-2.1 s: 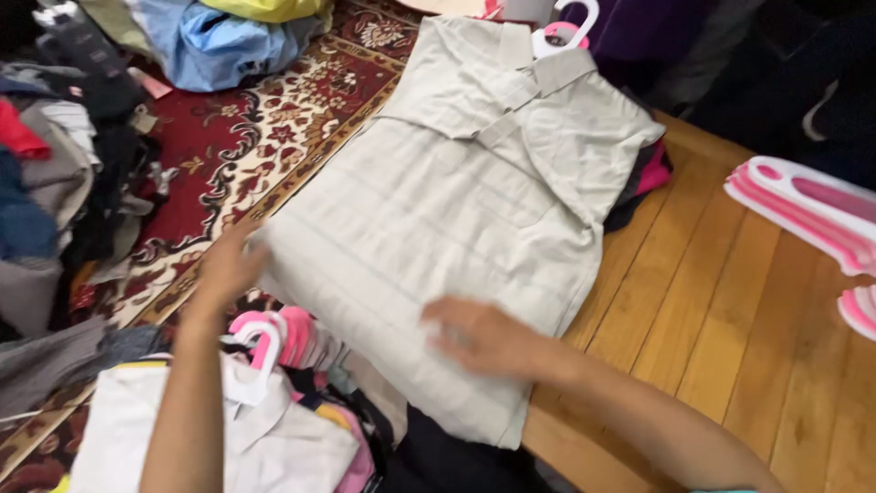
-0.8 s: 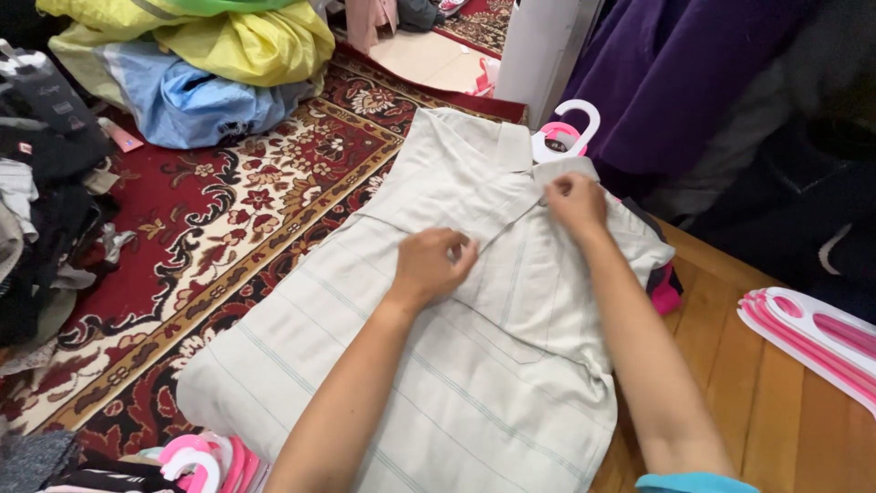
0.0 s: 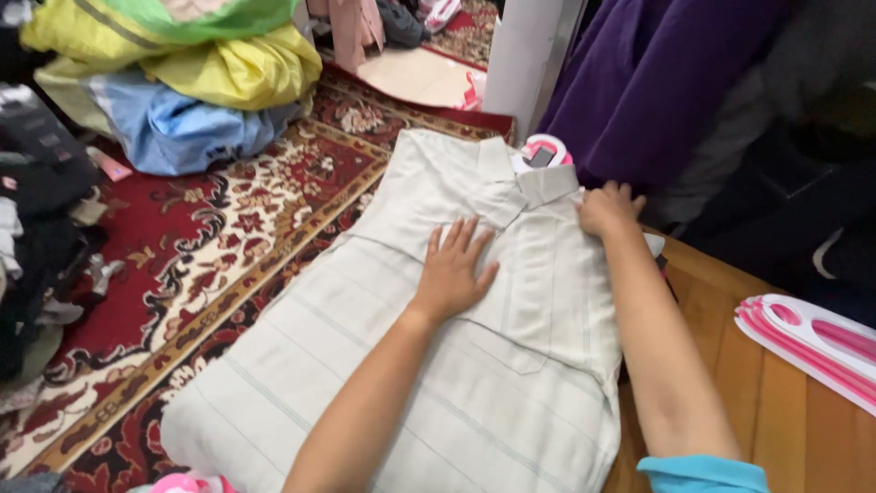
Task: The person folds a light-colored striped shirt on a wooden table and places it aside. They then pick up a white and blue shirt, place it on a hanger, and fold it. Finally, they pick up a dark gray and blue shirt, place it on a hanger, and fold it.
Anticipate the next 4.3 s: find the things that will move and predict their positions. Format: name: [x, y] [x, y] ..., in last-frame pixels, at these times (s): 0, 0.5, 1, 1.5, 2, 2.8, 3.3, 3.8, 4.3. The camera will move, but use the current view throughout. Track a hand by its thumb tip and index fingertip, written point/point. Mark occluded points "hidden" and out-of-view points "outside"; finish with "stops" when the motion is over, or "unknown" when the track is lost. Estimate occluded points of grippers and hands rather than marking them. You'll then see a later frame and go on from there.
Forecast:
light gray-green striped polo shirt: [431, 329] [440, 321] [526, 354] stops
left hand: [496, 265]/[492, 232] [502, 273]/[504, 244] [499, 277]/[502, 251] [331, 316]/[309, 298] [371, 371]/[344, 333] outside outside outside outside
right hand: [576, 204]/[585, 196] [539, 210]/[554, 186] [560, 267]/[580, 236] [466, 363]/[470, 324] outside/[529, 484] outside outside outside outside

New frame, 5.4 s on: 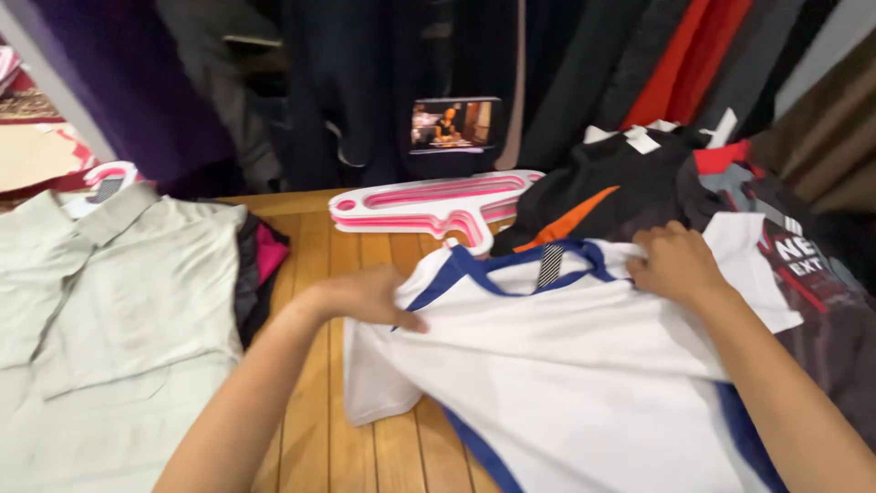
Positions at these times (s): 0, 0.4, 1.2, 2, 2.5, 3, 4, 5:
white and blue T-shirt: [575, 383] [374, 401] [315, 375] [344, 367] [341, 370] [341, 344] [376, 377] [373, 346]
left hand: [422, 330]/[409, 315] [234, 300]/[247, 292] [180, 347]/[131, 348] [240, 322]/[214, 312] [217, 321]/[207, 347] [376, 379]/[369, 336] [363, 434]/[357, 429] [386, 408]/[390, 387]
right hand: [632, 262]/[641, 250] [526, 270]/[531, 267] [455, 347]/[473, 339] [479, 309]/[488, 282] [474, 300]/[474, 285] [392, 365]/[390, 333] [590, 360]/[599, 373] [430, 401]/[425, 382]

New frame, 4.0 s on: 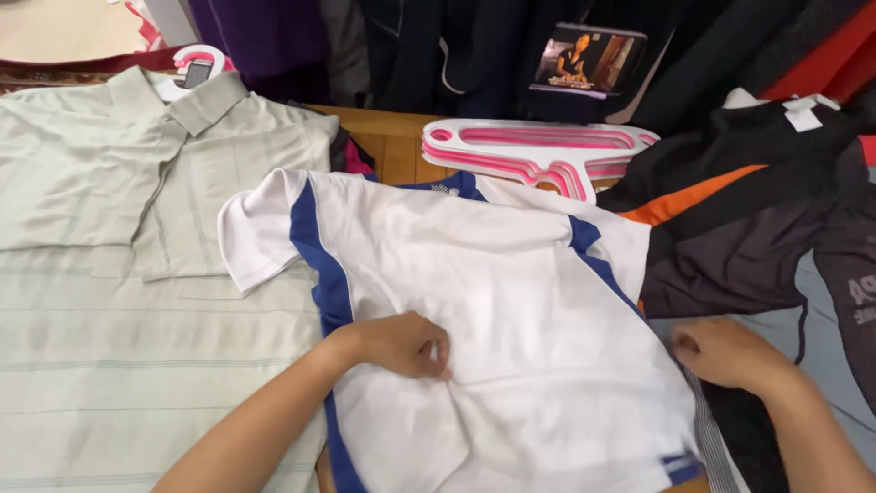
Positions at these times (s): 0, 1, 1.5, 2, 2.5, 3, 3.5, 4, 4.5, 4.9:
white and blue T-shirt: [479, 329] [480, 299] [479, 294] [482, 297] [477, 299] [475, 298] [477, 308] [464, 300] [473, 324] [477, 330]
left hand: [446, 378]/[437, 370] [470, 356]/[474, 336] [438, 267]/[465, 261] [463, 288]/[484, 269] [462, 295]/[483, 271] [461, 305]/[488, 281] [458, 299]/[479, 271] [442, 292]/[452, 252] [466, 326]/[460, 300] [437, 335]/[416, 306]
right hand: [681, 348]/[686, 362] [516, 359]/[510, 338] [534, 316]/[514, 298] [560, 296]/[540, 279] [552, 298]/[543, 289] [548, 305]/[533, 295] [528, 303]/[519, 279] [490, 279]/[488, 257] [484, 338]/[463, 271] [500, 317]/[525, 295]

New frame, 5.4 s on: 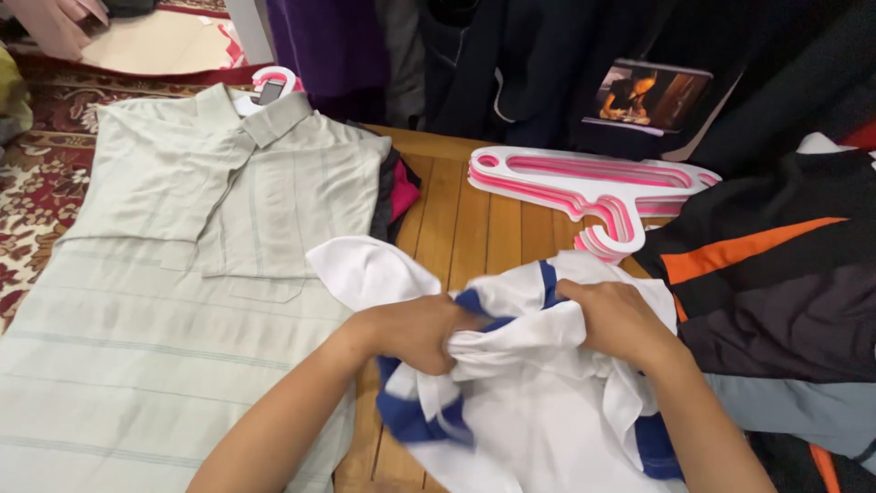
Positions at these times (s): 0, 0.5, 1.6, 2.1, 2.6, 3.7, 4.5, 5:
white and blue T-shirt: [513, 363] [505, 330] stops
white plastic hanger: [598, 183] [598, 183] [600, 185] [580, 198] [525, 265] [494, 331] [520, 389] [515, 361]
left hand: [446, 369]/[473, 352] [419, 297]/[420, 262] [432, 292]/[441, 253] [433, 292]/[441, 253] [438, 290]/[444, 246] [436, 285]/[439, 250] [448, 288]/[439, 284] [470, 315]/[471, 288]
right hand: [576, 333]/[556, 305] [558, 304]/[553, 280] [614, 259]/[617, 244] [591, 251]/[603, 249] [514, 355]/[507, 284] [563, 366]/[532, 330] [523, 376]/[502, 341] [529, 358]/[520, 327]

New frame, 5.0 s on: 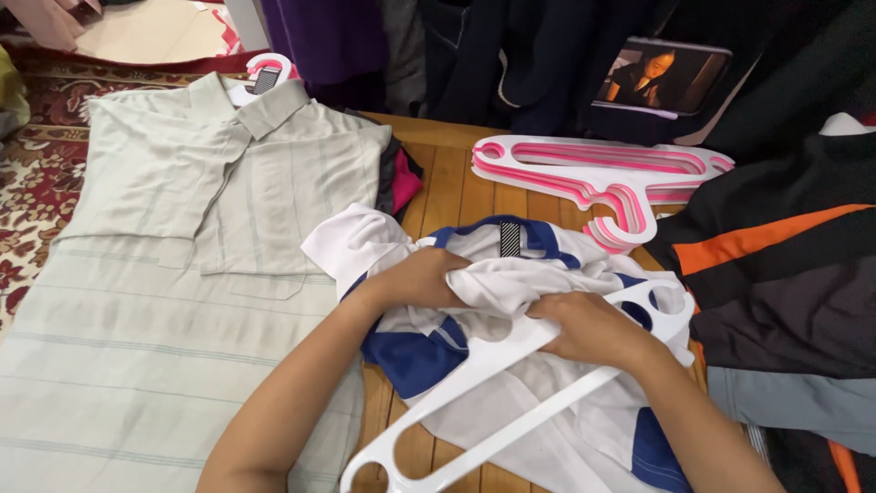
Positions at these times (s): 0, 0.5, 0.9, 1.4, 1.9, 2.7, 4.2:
white and blue T-shirt: [513, 329] [510, 329] [521, 331] [520, 304] [521, 298] stops
white plastic hanger: [520, 356] [531, 343] [535, 342] [568, 284] [583, 266] [607, 278] [608, 276]
left hand: [473, 309]/[474, 281] [466, 306]/[499, 259] [481, 294]/[512, 283] [403, 214]/[421, 188] [376, 256]/[395, 245] [424, 271]/[443, 251] [401, 239]/[418, 217]
right hand: [534, 353]/[525, 321] [547, 335]/[532, 250] [542, 337]/[533, 271] [594, 287]/[599, 228] [609, 272]/[625, 210] [630, 282]/[630, 227] [640, 278]/[638, 218]

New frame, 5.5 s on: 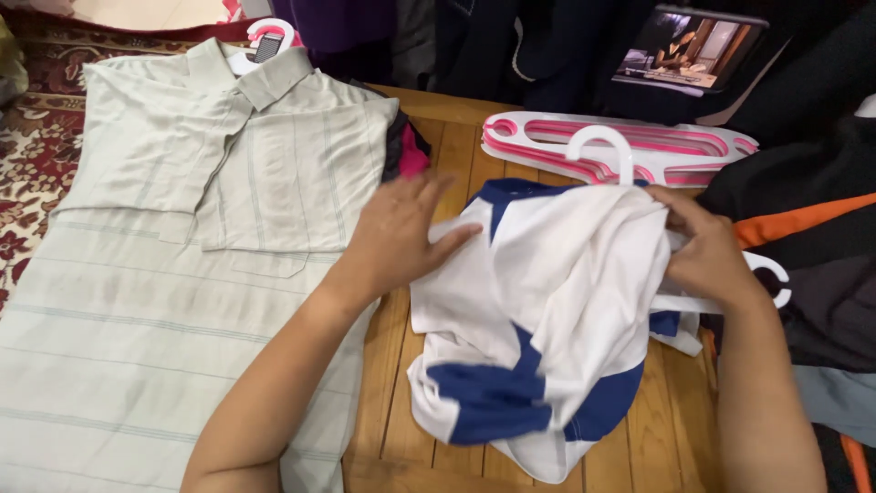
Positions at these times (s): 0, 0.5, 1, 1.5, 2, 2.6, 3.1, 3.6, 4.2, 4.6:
white and blue T-shirt: [547, 308] [531, 325] [513, 313] [487, 300] [482, 310] [474, 321] [470, 357] [479, 336] [478, 342] [479, 346]
white plastic hanger: [616, 253] [578, 266] [551, 237] [400, 207] [411, 201] [425, 189] [443, 229] [485, 210] [482, 208] [470, 218]
left hand: [478, 228]/[452, 175] [514, 258]/[484, 276] [454, 258]/[418, 239] [332, 230]/[306, 231] [336, 233]/[310, 229] [342, 229]/[326, 215] [353, 243]/[343, 222] [280, 218]/[295, 197] [262, 200]/[255, 200] [344, 230]/[341, 209]
right hand: [646, 252]/[647, 190] [605, 275]/[605, 209] [618, 237]/[634, 207] [624, 265]/[618, 247] [503, 292]/[500, 283] [486, 297]/[486, 273] [467, 350]/[461, 345] [589, 226]/[601, 215] [573, 230]/[581, 218] [571, 222]/[566, 217]

